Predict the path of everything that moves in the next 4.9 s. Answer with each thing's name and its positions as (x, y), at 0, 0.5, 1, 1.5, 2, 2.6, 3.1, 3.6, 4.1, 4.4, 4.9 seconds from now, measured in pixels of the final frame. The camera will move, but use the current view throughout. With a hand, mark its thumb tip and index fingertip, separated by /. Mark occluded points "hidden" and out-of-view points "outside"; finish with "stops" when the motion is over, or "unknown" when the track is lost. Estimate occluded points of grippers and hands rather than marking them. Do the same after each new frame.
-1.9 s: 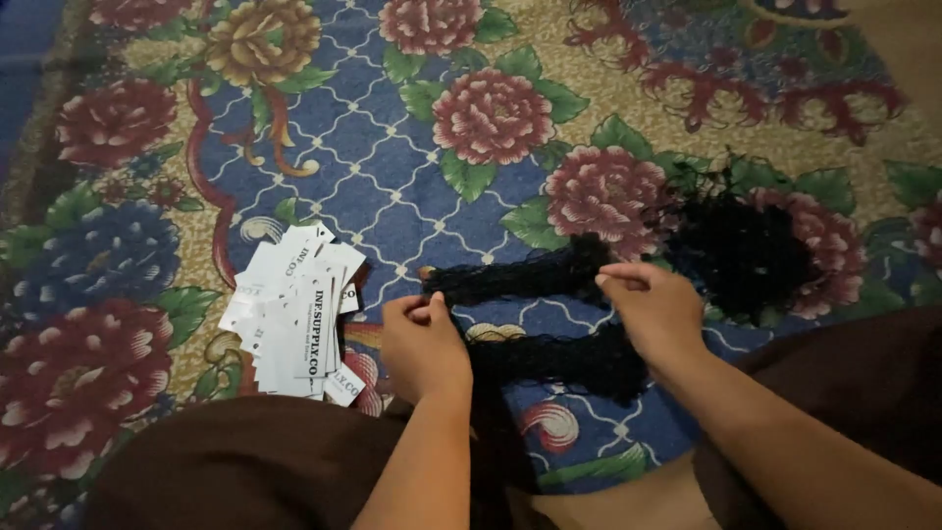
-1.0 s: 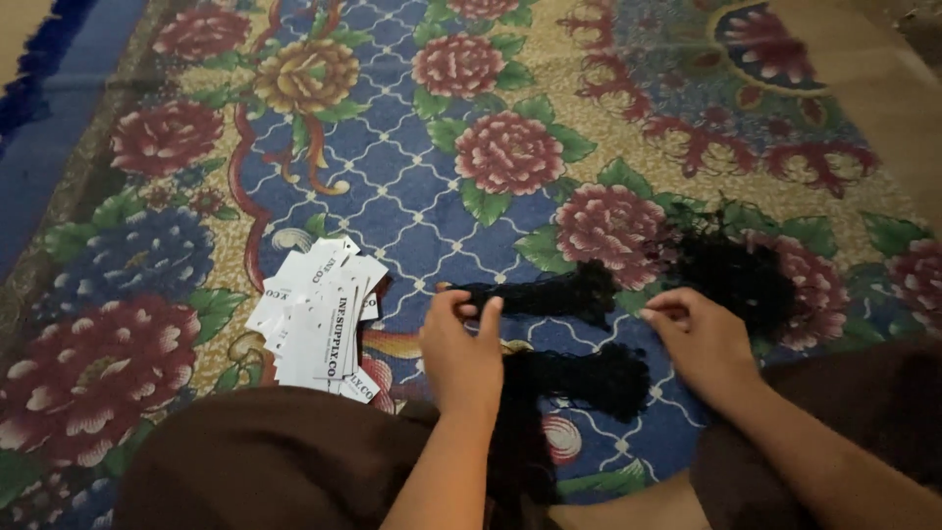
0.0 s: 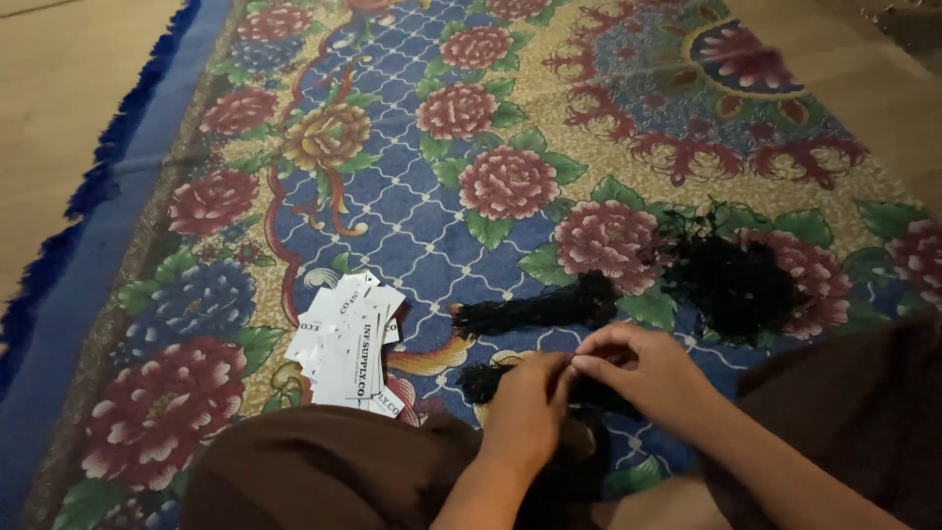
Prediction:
black tag string: (571, 362) (577, 354) (564, 342) (582, 379) (582, 365) (567, 350) (551, 330) (548, 316) (531, 302) stops
left hand: (571, 376)/(576, 368) (535, 356)/(540, 355) (486, 352)/(480, 343) (568, 395)/(578, 387) (563, 372)/(568, 369) (517, 342)/(532, 350) (469, 334)/(488, 331) (466, 325)/(467, 323) (452, 321)/(454, 317) stops
right hand: (584, 367)/(582, 361) (621, 360)/(617, 362) (651, 336)/(638, 339) (594, 389)/(595, 383) (604, 374)/(604, 371) (612, 359)/(615, 354) (626, 335)/(625, 335) (624, 316)/(629, 315) (604, 295)/(612, 295) stops

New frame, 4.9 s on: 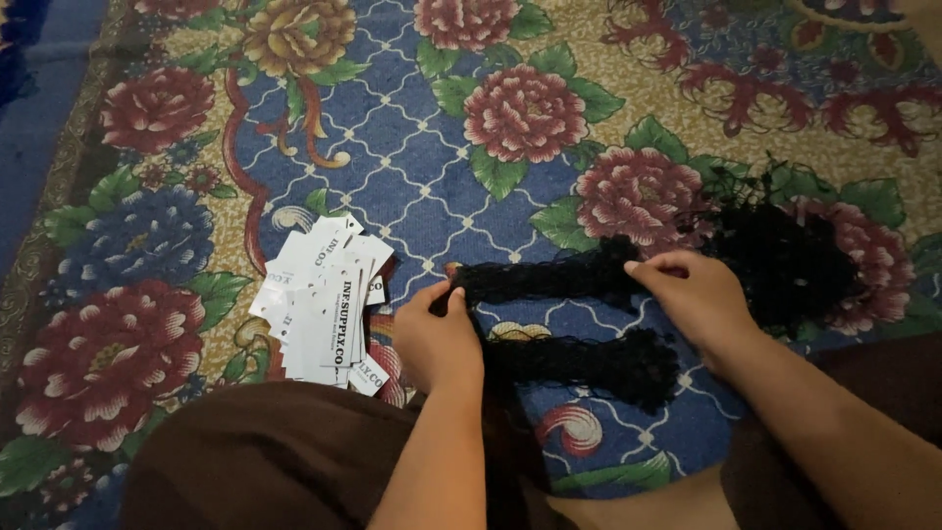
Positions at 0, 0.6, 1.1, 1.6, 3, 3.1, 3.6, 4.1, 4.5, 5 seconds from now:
black tag string: hidden hidden (713, 257) (615, 352) (591, 321) (591, 323) (617, 364) (607, 347) (581, 301) (554, 285)
left hand: (459, 295)/(448, 289) (441, 298)/(434, 294) (460, 297)/(449, 292) (597, 396)/(622, 345) (487, 337)/(485, 339) (496, 336)/(489, 321) (583, 393)/(606, 371) (577, 356)/(568, 353) (502, 307)/(502, 314) (463, 298)/(461, 302)
right hand: (627, 271)/(642, 274) (700, 279)/(711, 262) (722, 273)/(726, 264) (635, 372)/(626, 354) (696, 326)/(702, 306) (687, 333)/(691, 312) (636, 374)/(634, 362) (647, 359)/(643, 351) (659, 308)/(661, 305) (640, 280)/(647, 276)

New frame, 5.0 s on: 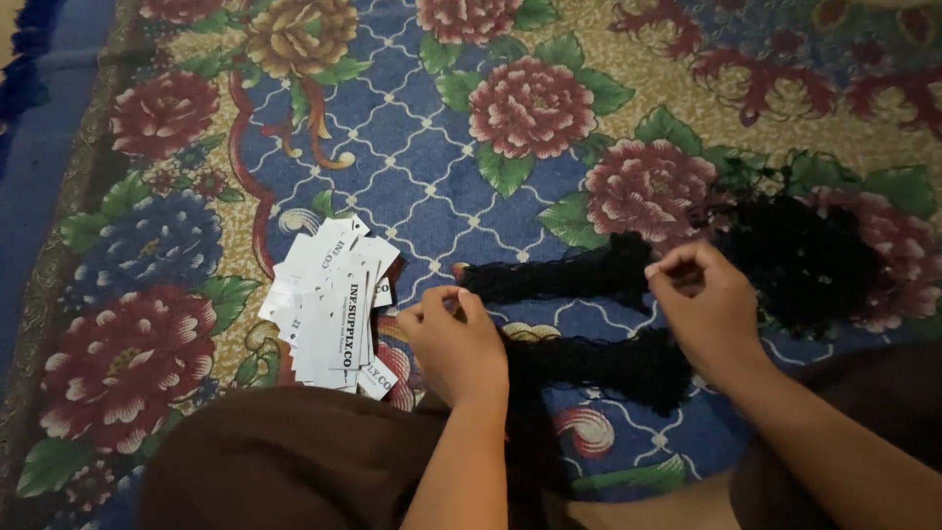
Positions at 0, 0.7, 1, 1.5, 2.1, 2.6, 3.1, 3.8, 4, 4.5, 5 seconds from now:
black tag string: hidden hidden hidden hidden hidden hidden (712, 256) (600, 376) (607, 368) (611, 363) (628, 323)
left hand: (465, 298)/(463, 302) (470, 291)/(455, 293) (457, 291)/(448, 293) (437, 311)/(428, 302) (400, 334)/(417, 331) (402, 333)/(417, 328) (427, 330)/(442, 320) (606, 397)/(616, 355) (615, 384)/(617, 373) (599, 377)/(604, 369) (534, 340)/(537, 345)
right hand: (649, 278)/(656, 274) (647, 278)/(647, 269) (701, 270)/(698, 258) (792, 306)/(782, 284) (742, 308)/(742, 296) (723, 262)/(719, 242) (720, 265)/(725, 254) (618, 386)/(605, 375) (622, 374)/(611, 361) (629, 369)/(616, 351) (721, 314)/(718, 307)

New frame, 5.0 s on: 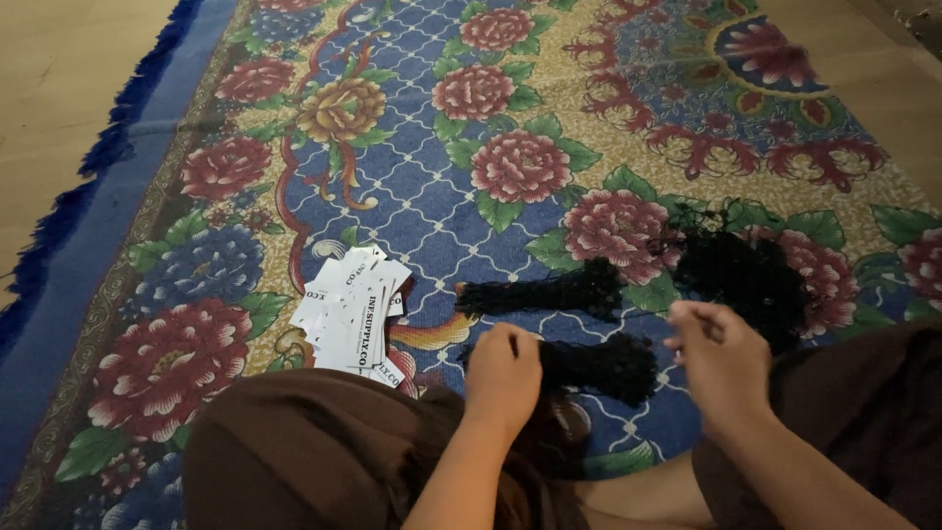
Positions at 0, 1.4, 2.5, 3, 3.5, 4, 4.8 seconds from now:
black tag string: (603, 324) (559, 257) (531, 219) stops
left hand: (525, 340)/(528, 348) (494, 281)/(499, 283) (463, 245)/(461, 248) (527, 263)/(511, 248) (498, 309)/(499, 284) (487, 319)/(476, 272) (511, 317)/(498, 288)
right hand: (679, 314)/(679, 312) (629, 266)/(634, 266) (603, 232)/(605, 226) (582, 254)/(573, 248) (584, 313)/(580, 263) (600, 295)/(593, 254) (584, 275)/(587, 264)

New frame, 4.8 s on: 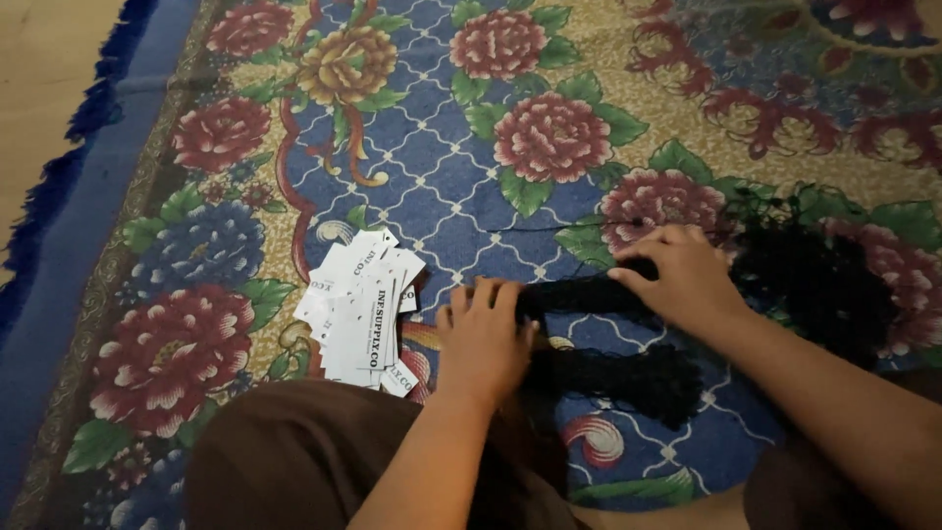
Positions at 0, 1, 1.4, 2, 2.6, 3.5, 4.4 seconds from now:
left hand: (535, 327)/(521, 293) (587, 289)/(574, 251) (568, 319)/(582, 283) (565, 313)/(554, 281) (595, 278)/(595, 250) (483, 296)/(494, 288) (488, 285)/(505, 267)
right hand: (619, 276)/(622, 262) (615, 272)/(615, 260) (629, 282)/(626, 270) (676, 254)/(654, 250) (616, 258)/(613, 250) (654, 280)/(651, 270) (679, 258)/(638, 249)

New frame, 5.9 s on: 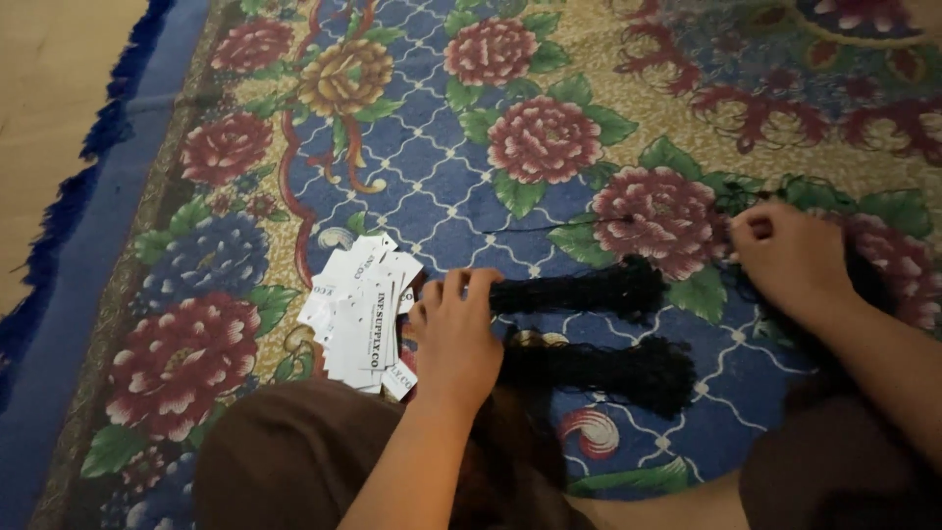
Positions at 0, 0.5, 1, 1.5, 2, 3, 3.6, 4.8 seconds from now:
black tag string: hidden (791, 266) (809, 285) (760, 310) (748, 263) (553, 206) (552, 207) (561, 215)
left hand: (475, 339)/(496, 284) (499, 353)/(516, 297) (547, 381)/(565, 320) (774, 348)/(758, 292) (644, 298)/(641, 298) (475, 221)/(473, 220) (474, 223)/(473, 224) (482, 287)/(473, 270)
right hand: (738, 230)/(747, 233) (801, 277)/(800, 259) (813, 296)/(808, 278) (757, 315)/(756, 293) (856, 248)/(854, 227) (640, 206)/(643, 200) (634, 207)/(635, 200) (817, 263)/(802, 253)

